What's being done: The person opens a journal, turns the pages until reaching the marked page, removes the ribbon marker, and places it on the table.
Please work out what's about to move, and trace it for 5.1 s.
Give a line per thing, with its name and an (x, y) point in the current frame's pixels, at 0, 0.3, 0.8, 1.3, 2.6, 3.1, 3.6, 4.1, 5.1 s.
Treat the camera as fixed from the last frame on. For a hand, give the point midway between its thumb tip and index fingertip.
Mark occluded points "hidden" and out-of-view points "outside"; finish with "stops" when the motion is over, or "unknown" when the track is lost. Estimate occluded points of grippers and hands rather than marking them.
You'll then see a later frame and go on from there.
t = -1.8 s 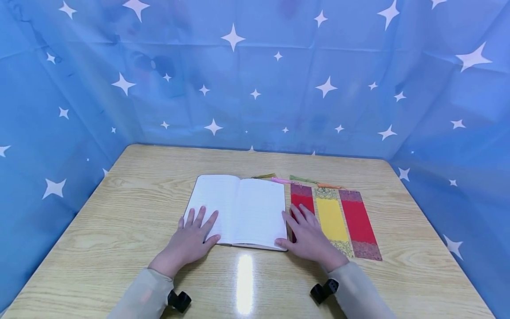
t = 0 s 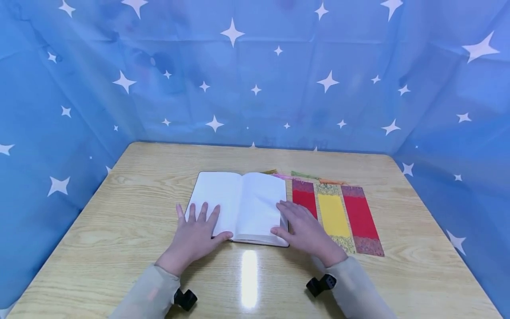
right hand: (279, 219) (278, 219) (279, 215) (282, 214) (286, 223) (286, 227) (286, 228) (285, 226) (281, 220)

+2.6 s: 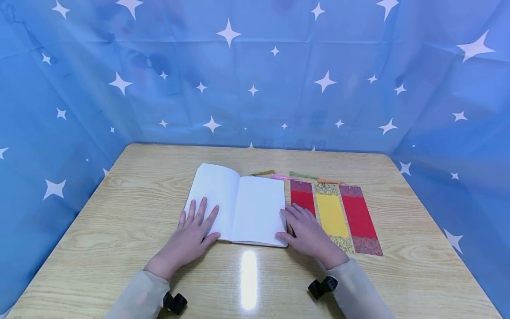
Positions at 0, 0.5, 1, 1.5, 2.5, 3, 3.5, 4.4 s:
right hand: (284, 224) (285, 227) (284, 228) (283, 226) (280, 221) (277, 219) (278, 214) (284, 214)

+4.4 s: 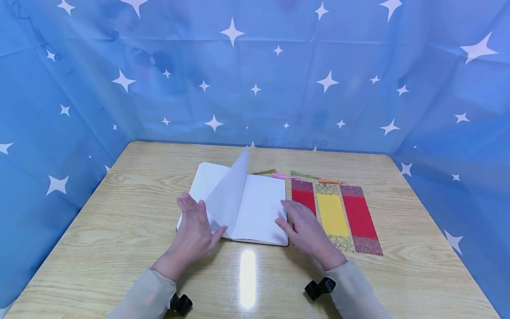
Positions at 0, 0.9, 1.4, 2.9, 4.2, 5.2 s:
left hand: (221, 217) (224, 215) (223, 218) (223, 220) (232, 216) (227, 215)
right hand: (285, 213) (285, 220) (285, 227) (278, 229) (272, 218) (274, 214)

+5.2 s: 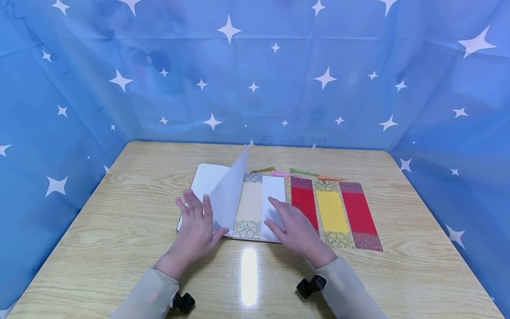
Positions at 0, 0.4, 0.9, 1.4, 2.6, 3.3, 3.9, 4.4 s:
left hand: (227, 214) (226, 212) (223, 217) (222, 220) (220, 226) stops
right hand: (273, 212) (274, 211) (274, 212) (276, 207) (267, 206) (264, 206) (263, 207) (267, 204)

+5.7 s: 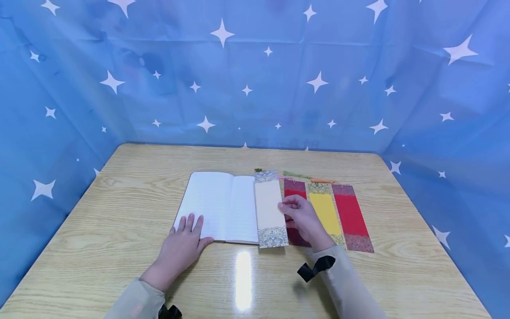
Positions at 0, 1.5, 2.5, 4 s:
cream ribbon bookmark with patterned ends: (269, 207) (317, 206) (348, 207) (378, 216)
right hand: (287, 204) (334, 202) (365, 202) (395, 212)

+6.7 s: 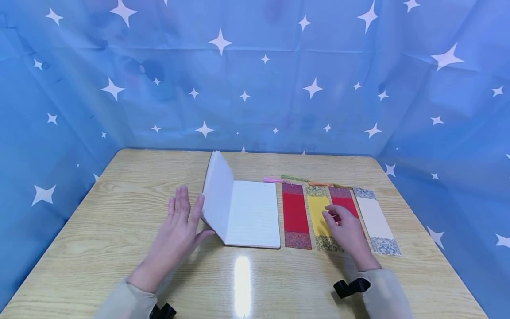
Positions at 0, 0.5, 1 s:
gray-brown journal with white pages: (236, 208) (249, 208) (253, 212)
left hand: (215, 215) (237, 220) (249, 238)
right hand: (331, 210) (310, 211) (286, 219)

